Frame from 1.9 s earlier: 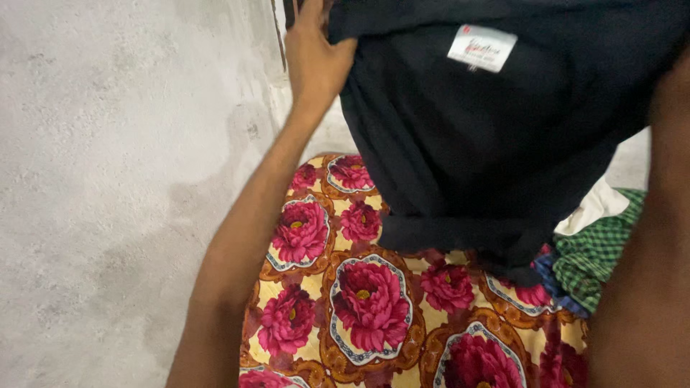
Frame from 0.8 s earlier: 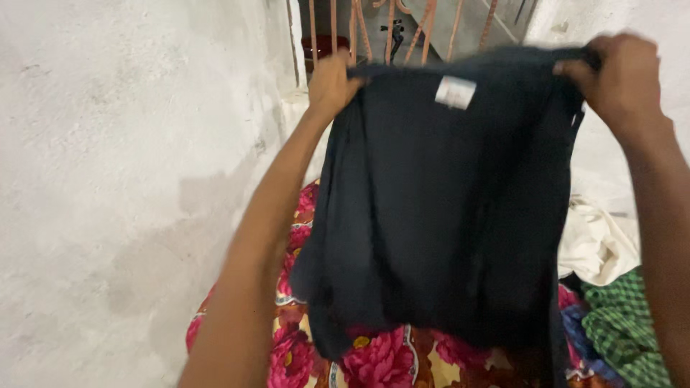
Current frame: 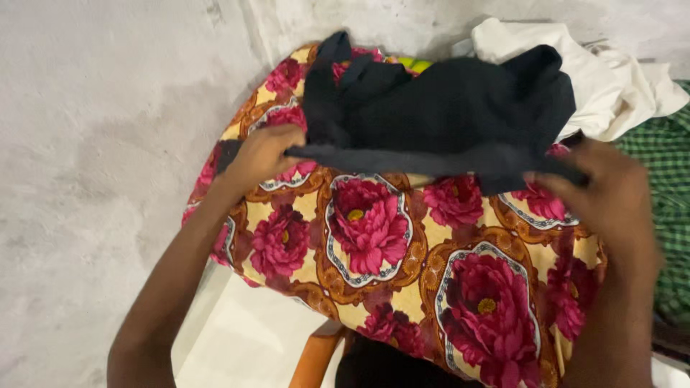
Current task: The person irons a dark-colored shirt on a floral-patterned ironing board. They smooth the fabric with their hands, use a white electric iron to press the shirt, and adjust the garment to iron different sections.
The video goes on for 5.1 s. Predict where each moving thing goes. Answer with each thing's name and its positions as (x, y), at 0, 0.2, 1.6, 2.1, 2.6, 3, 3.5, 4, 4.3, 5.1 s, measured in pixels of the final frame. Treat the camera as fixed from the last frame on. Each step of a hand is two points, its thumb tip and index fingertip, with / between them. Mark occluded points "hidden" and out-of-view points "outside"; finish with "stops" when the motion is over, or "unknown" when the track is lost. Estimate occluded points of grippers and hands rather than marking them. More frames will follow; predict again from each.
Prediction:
dark navy shirt: (442, 113) (417, 151) (415, 186) (417, 187) (422, 198) (420, 196) (420, 202) (402, 196) (393, 192) (405, 196)
left hand: (305, 158)/(296, 144) (293, 203)/(289, 191) (295, 179)/(289, 180) (367, 248)/(354, 217) (339, 306)/(333, 287) (322, 238)/(309, 233) (309, 229)/(293, 225) (296, 227)/(290, 231) (285, 223)/(281, 228) (323, 235)/(310, 231)
right hand: (544, 176)/(567, 165) (523, 266)/(533, 246) (480, 214)/(487, 221) (464, 300)/(471, 277) (485, 327)/(486, 315) (485, 311)/(488, 294) (452, 301)/(463, 286) (312, 215)/(327, 195) (333, 180)/(342, 172) (368, 227)/(372, 206)

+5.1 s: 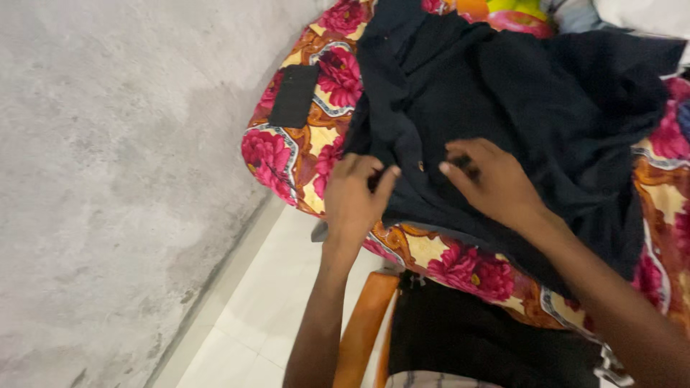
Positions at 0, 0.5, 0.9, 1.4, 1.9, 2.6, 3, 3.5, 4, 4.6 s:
dark navy shirt: (501, 135) (509, 151) (518, 142) (519, 135) (520, 135) (499, 139) (502, 138) (502, 139) (507, 134) (509, 129)
left hand: (394, 172)/(378, 168) (415, 175)/(400, 183) (404, 176)/(394, 187) (446, 185)/(431, 180) (509, 226)/(497, 195) (501, 223)/(491, 195) (501, 222)/(492, 194) (505, 225)/(495, 195) (552, 236)/(547, 207) (584, 196)/(582, 192)
right hand: (446, 169)/(451, 146) (483, 284)/(480, 266) (490, 293)/(485, 284) (524, 277)/(519, 267) (652, 184)/(672, 171) (618, 105)/(620, 106) (579, 109)/(595, 99) (659, 114)/(663, 111) (665, 106)/(676, 105) (638, 222)/(654, 210)

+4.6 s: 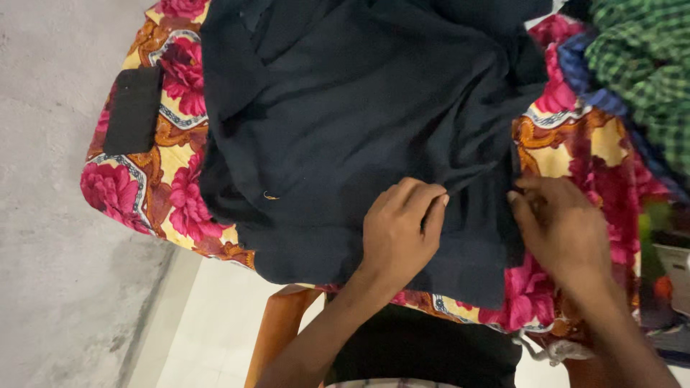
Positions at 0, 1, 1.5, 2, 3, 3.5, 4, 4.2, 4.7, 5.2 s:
dark navy shirt: (361, 129) (368, 137) (369, 141) (373, 136) (347, 137) (354, 138) (361, 151) (359, 152) (356, 144) (362, 127)
left hand: (443, 196)/(441, 192) (444, 199)/(440, 196) (430, 197)/(428, 193) (471, 172)/(465, 161) (416, 148)/(409, 140) (411, 149)/(404, 144) (406, 152)/(398, 149) (412, 156)/(401, 153) (452, 137)/(451, 101) (438, 92)/(425, 70)
right hand: (513, 196)/(525, 180) (544, 199)/(555, 198) (524, 208)/(532, 194) (523, 213)/(532, 200) (495, 147)/(510, 134) (563, 134)/(577, 129) (566, 147)/(586, 145) (556, 150)/(581, 141) (547, 162)/(574, 133) (553, 162)/(575, 137)

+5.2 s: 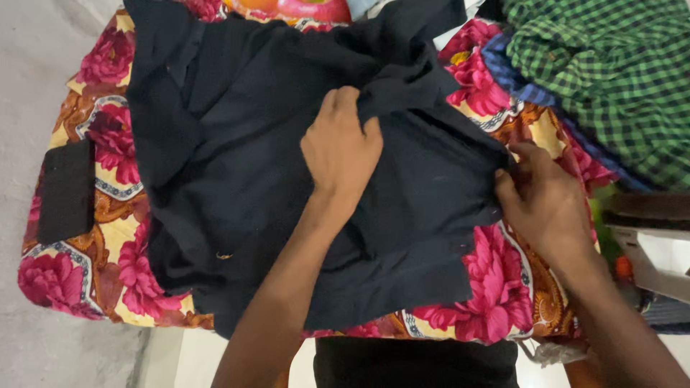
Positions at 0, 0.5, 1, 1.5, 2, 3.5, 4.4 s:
dark navy shirt: (302, 167) (294, 166) (288, 172) (285, 171) (276, 169) (278, 168) (280, 182)
left hand: (371, 120)/(354, 100) (377, 119)/(362, 107) (378, 121)/(363, 105) (377, 124)/(359, 107) (376, 122)/(361, 109) (379, 135)/(361, 119) (375, 136)/(357, 124)
right hand: (499, 173)/(515, 145) (507, 169)/(525, 149) (464, 222)/(473, 193) (472, 274)/(465, 249) (475, 269)/(454, 243) (466, 275)/(465, 251) (398, 209)/(395, 174)

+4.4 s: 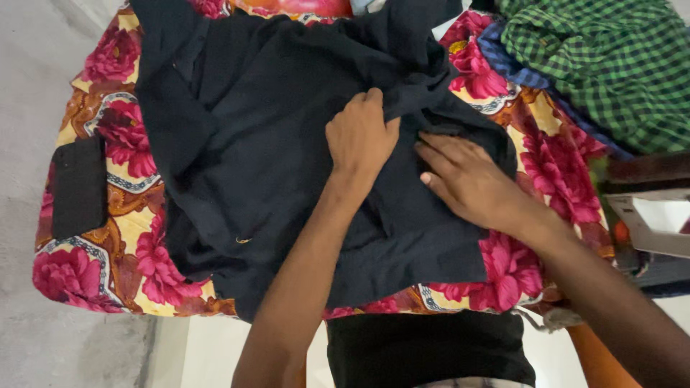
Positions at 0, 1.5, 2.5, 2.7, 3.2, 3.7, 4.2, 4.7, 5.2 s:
white electric iron: (650, 210) (650, 210) (663, 205) (662, 170) (519, 222) (465, 216) (471, 251) (495, 228) (470, 194)
right hand: (422, 180)/(418, 147) (465, 256)/(458, 200) (686, 219)/(665, 219) outside/(654, 219) (533, 212)/(534, 189) (456, 198)/(499, 198) (464, 230)/(508, 221) (494, 201)/(527, 190) (460, 156)/(490, 152)

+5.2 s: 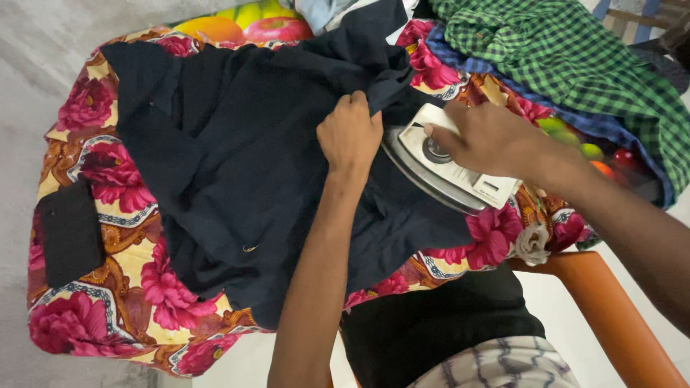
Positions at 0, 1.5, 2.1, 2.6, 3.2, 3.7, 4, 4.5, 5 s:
dark navy shirt: (282, 167) (290, 167) (287, 163) (280, 164) (284, 172) (284, 161) (303, 155) (328, 136) (334, 128)
white electric iron: (447, 160) (513, 184) (465, 186) (520, 194) (437, 243) (421, 213) (421, 213) (434, 200) (409, 202)
left hand: (377, 110)/(361, 106) (378, 107)/(361, 103) (376, 108)/(361, 108) (373, 106)/(358, 109) (375, 111)/(360, 110) (386, 111)/(363, 109) (426, 114)/(380, 94) (455, 206)/(427, 159) (425, 193)/(417, 155)
right hand: (433, 130)/(458, 125) (506, 168)/(517, 150) (466, 176)/(484, 160) (521, 175)/(530, 171) (467, 211)/(437, 224) (455, 186)/(434, 179) (495, 180)/(489, 160) (488, 195)/(478, 174) (487, 189)/(483, 172)

